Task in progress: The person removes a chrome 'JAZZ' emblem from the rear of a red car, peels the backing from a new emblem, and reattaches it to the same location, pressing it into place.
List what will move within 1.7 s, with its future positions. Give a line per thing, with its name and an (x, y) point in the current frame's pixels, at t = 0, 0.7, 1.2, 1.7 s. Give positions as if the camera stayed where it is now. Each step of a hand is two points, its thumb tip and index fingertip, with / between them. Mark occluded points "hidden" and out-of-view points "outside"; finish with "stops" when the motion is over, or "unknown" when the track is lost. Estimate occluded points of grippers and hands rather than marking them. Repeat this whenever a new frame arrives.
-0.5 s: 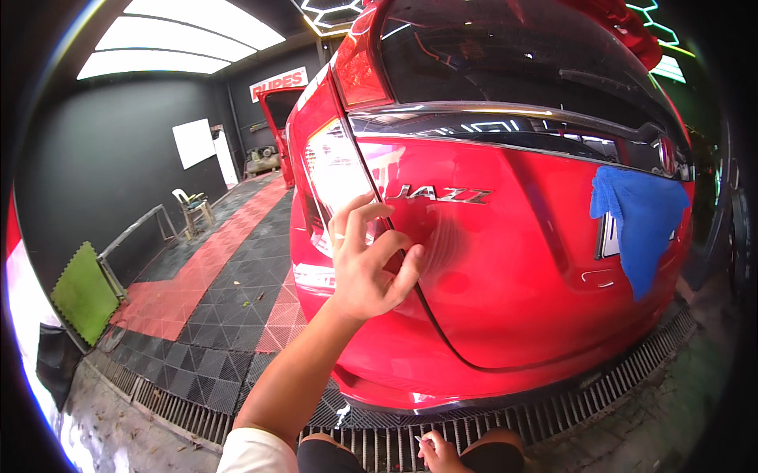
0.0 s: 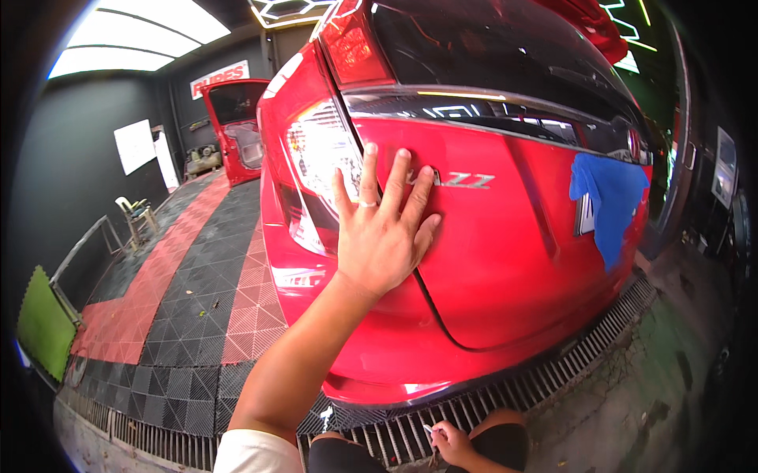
left hand: (431, 216)/(428, 171) (389, 237)/(348, 191) (389, 255)/(375, 213) (490, 258)/(432, 212)
right hand: (432, 433)/(434, 429) (425, 449)/(423, 443) outside outside

